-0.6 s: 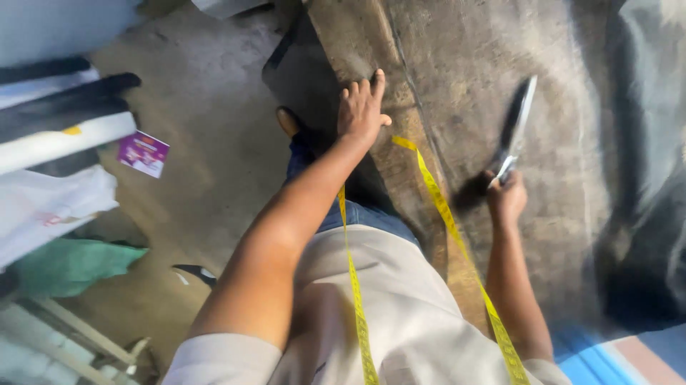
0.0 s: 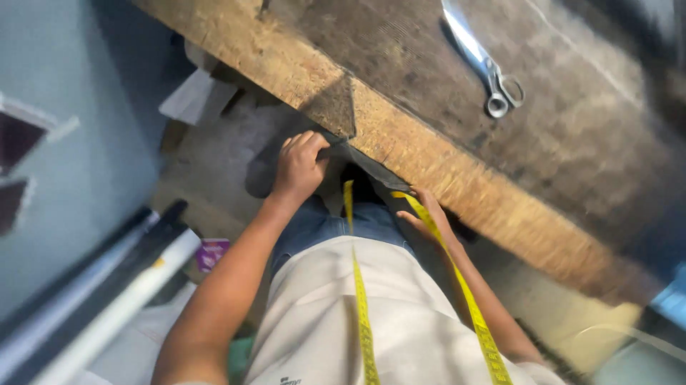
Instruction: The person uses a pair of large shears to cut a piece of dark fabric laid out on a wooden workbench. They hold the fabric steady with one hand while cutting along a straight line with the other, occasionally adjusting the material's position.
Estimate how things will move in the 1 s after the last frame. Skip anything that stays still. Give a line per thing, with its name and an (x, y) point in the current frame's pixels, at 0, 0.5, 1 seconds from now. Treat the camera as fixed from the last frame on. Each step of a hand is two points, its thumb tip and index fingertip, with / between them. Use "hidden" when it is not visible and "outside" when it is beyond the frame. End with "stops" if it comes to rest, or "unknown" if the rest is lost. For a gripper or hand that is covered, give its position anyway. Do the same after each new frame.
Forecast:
piece of dark mesh fabric: (327, 139) (274, 210) (293, 293)
left hand: (331, 156)/(324, 151) (196, 343)/(198, 287) (242, 207)/(283, 188)
right hand: (398, 214)/(411, 187) (417, 219)/(428, 207) (437, 309)/(427, 299)

